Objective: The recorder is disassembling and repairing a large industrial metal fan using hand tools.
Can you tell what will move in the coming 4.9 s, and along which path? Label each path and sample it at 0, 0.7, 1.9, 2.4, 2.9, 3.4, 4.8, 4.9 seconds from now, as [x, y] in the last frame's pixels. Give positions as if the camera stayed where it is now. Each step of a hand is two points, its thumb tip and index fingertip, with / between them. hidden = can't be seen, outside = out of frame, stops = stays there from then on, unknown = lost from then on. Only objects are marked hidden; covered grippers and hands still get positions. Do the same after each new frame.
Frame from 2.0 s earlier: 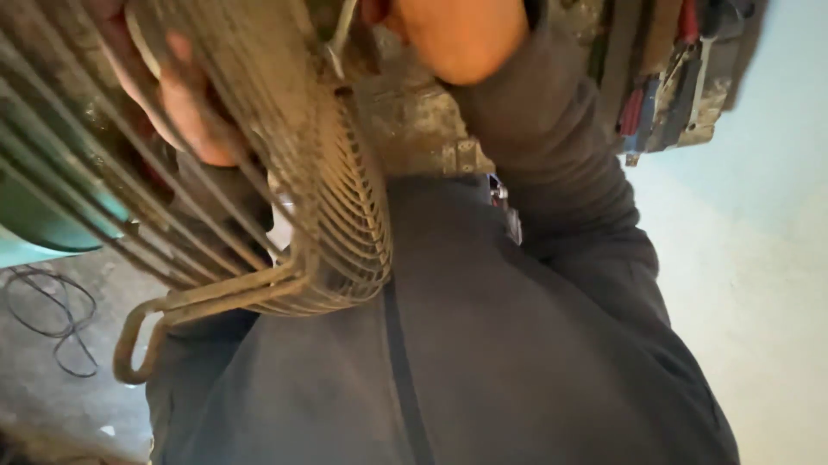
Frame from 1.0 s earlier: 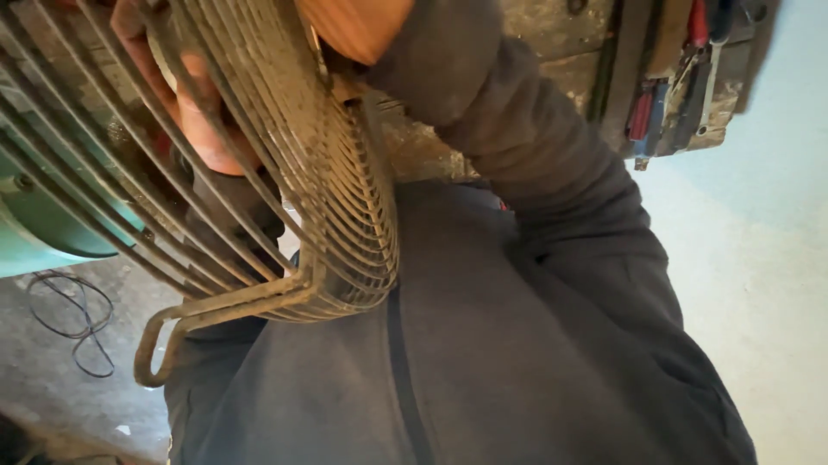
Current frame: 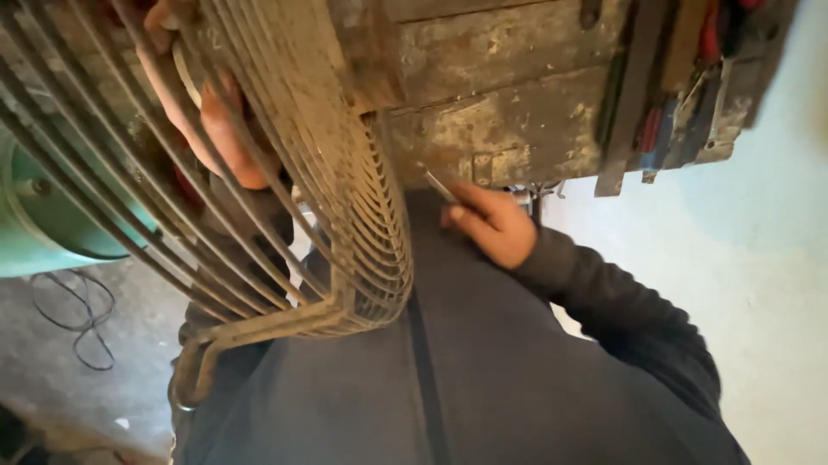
large metal fan with wire guard: [265, 103] [269, 92] [274, 80] [318, 95] [322, 90] [278, 81] [377, 84] [385, 67]
small silver wrench: [442, 190] [396, 128] [380, 101] [391, 89] [400, 79] [407, 70] hidden hidden
left hand: [198, 104]/[157, 43] [219, 89]/[165, 29] [243, 96]/[204, 30] [278, 101]/[207, 27] [268, 98]/[206, 34] [260, 93]/[196, 23] [299, 80]/[236, 19] [278, 88]/[217, 24]
right hand: [457, 208]/[443, 186] [423, 157]/[407, 100] [426, 174]/[390, 79] [413, 145]/[392, 95] [406, 131]/[396, 78] [425, 117]/[412, 51] [435, 162]/[427, 79] [441, 151]/[430, 76]

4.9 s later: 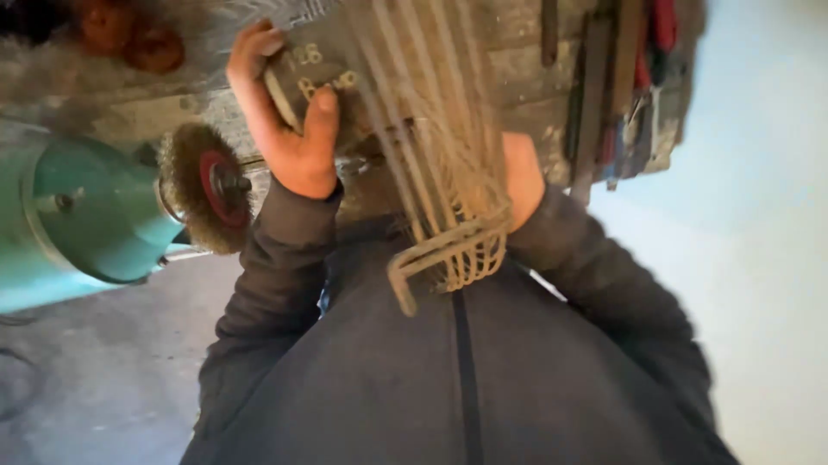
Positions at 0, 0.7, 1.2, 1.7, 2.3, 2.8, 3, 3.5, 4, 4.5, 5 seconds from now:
large metal fan with wire guard: [414, 84] [464, 56] [491, 55] [508, 100] [439, 129] [412, 158] [415, 159] [424, 160] [449, 173] stops
small silver wrench: hidden hidden hidden hidden hidden hidden hidden hidden [475, 298] [445, 286] [475, 288]
rusty locking pliers: hidden [377, 157] [372, 235] [408, 256] [372, 247] [349, 264] [343, 265] [436, 251] [475, 247] [436, 240] [441, 231]
left hand: [324, 98]/[272, 44] [361, 188]/[346, 165] [382, 265]/[390, 231] [401, 276]/[397, 252] [374, 266]/[358, 248] [355, 277]/[344, 258] [343, 282]/[335, 262] [435, 281]/[440, 258] [472, 276]/[482, 243] [440, 234]/[445, 222] [440, 223]/[441, 215]
right hand: [466, 152]/[458, 89] [494, 152]/[484, 126] [525, 128]/[527, 102] [532, 173]/[529, 176] [468, 212]/[457, 205] [464, 232]/[451, 224] [462, 228]/[449, 220] [486, 225]/[474, 214] [473, 301]/[466, 288] [435, 286]/[414, 295] [466, 284]/[457, 297]

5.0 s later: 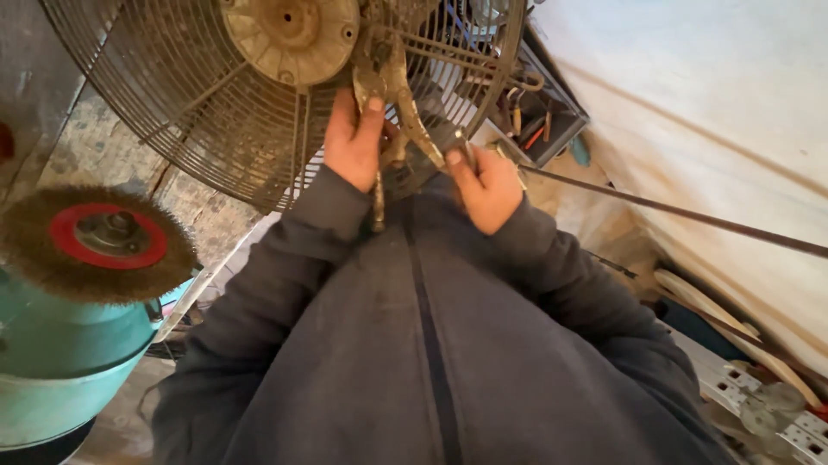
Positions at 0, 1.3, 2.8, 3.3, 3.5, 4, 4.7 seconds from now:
small silver wrench: [467, 151] [411, 163] [407, 211] [401, 203] [399, 202] [480, 216] [445, 177]
rusty locking pliers: [386, 114] [391, 111] [397, 143] [402, 143] [400, 143] [403, 142] [396, 133]
left hand: [377, 104]/[378, 92] [389, 115]/[395, 93] [384, 117]/[392, 112] unknown
right hand: [451, 156]/[455, 174] [406, 175]/[412, 137] [385, 244]/[397, 224] [380, 224]/[383, 222] [387, 218]/[376, 220] [462, 222]/[471, 202] [440, 188]/[436, 167]

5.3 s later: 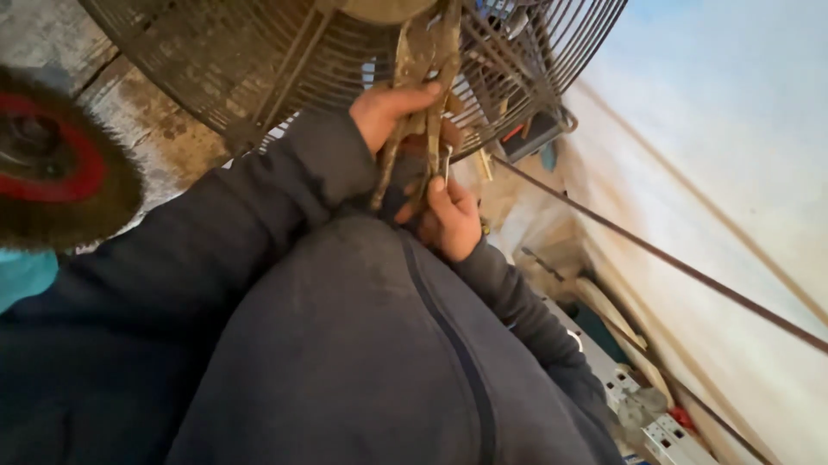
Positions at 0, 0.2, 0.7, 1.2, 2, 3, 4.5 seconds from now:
large metal fan with wire guard: [356, 19] [356, 19] [356, 19] [356, 19] [366, 3] [320, 0] [355, 15]
small silver wrench: [446, 168] [441, 166] [462, 155] [465, 155] hidden hidden hidden
rusty locking pliers: [420, 90] [421, 87] [442, 73] [445, 65] [427, 101] [399, 109] [420, 102]
left hand: [430, 86]/[459, 100] [435, 80]/[453, 95] [466, 67]/[477, 72] [471, 60]/[473, 84] [448, 121]/[449, 113] [397, 154]/[388, 106] [443, 80]/outside
right hand: [442, 178]/[415, 184] [434, 173]/[400, 199] [479, 153]/[403, 192] [467, 168]/[411, 171] [502, 124]/[454, 107] [461, 126]/[431, 120] [484, 153]/[452, 148]

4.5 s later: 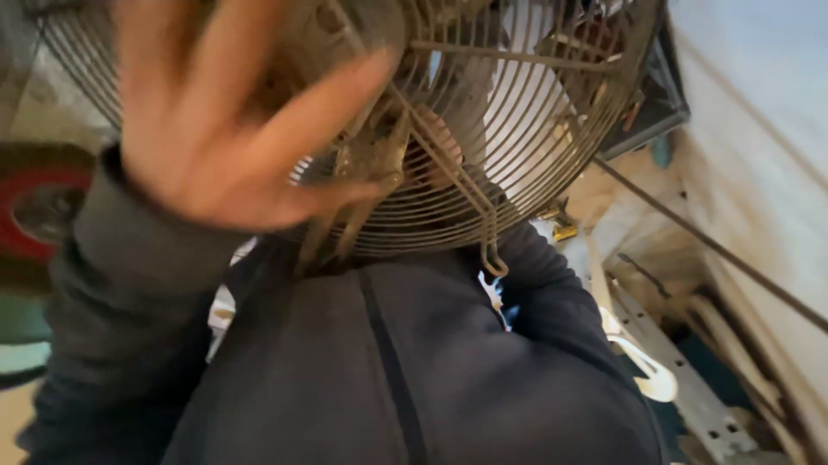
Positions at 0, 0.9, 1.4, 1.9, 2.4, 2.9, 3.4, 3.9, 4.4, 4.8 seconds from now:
large metal fan with wire guard: [362, 52] [369, 69] [367, 82] [401, 70] [405, 81] [434, 73] [286, 144] [257, 169] stops
small silver wrench: hidden hidden hidden hidden hidden hidden hidden [626, 245] [433, 284] [429, 283]
rusty locking pliers: [362, 174] [362, 174] [362, 174] [362, 174] [362, 174] [363, 175] [363, 175] [368, 234] [381, 221] [359, 239]
left hand: [353, 178]/[339, 75] [327, 103]/[355, 55] [302, 37]/[338, 35] unknown
right hand: [521, 184]/[486, 175] [542, 186]/[505, 175] [562, 204]/[521, 192] [534, 160]/[495, 152] [553, 142]/[512, 132] [525, 132]/[483, 119] [549, 217]/[498, 170] [576, 227]/[579, 216] [394, 293]/[401, 259] [373, 298]/[378, 270]

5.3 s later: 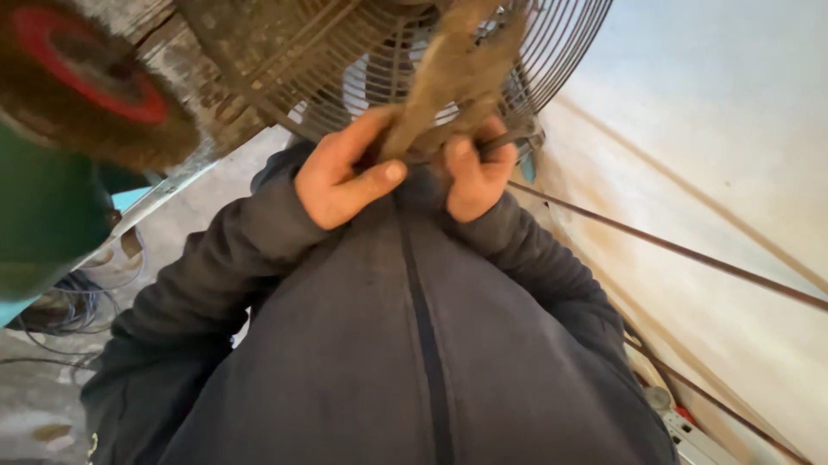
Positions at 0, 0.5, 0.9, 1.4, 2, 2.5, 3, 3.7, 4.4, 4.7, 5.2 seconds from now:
small silver wrench: [502, 139] [466, 87] [367, 62] [444, 84] [519, 106] [527, 120] [519, 123] [504, 122] [500, 127] [512, 125] [512, 139]
rusty locking pliers: [459, 78] [387, 78] [299, 18] [401, 14] [464, 88] [481, 96] [472, 88] [472, 83] [465, 86] [460, 106] [460, 110]
left hand: [397, 170]/[409, 121] [318, 173]/[313, 159] [272, 175]/[255, 163] [389, 100]/[382, 67] [461, 135]/[466, 125] [485, 130]/[491, 130] [468, 123]/[462, 120] [492, 166]/[439, 88] [503, 116]/[514, 90] [483, 116]/[513, 82] [482, 119]/[485, 100]
right hand: [458, 139]/[449, 125] [430, 91]/[430, 78] [334, 62]/[332, 48] [418, 112]/[389, 85] [514, 140]/[484, 114] [522, 139]/[512, 148] [514, 132]/[493, 140] [502, 128]/[479, 134] [499, 130]/[479, 117] [511, 138]/[514, 121] [505, 137]/[496, 119]

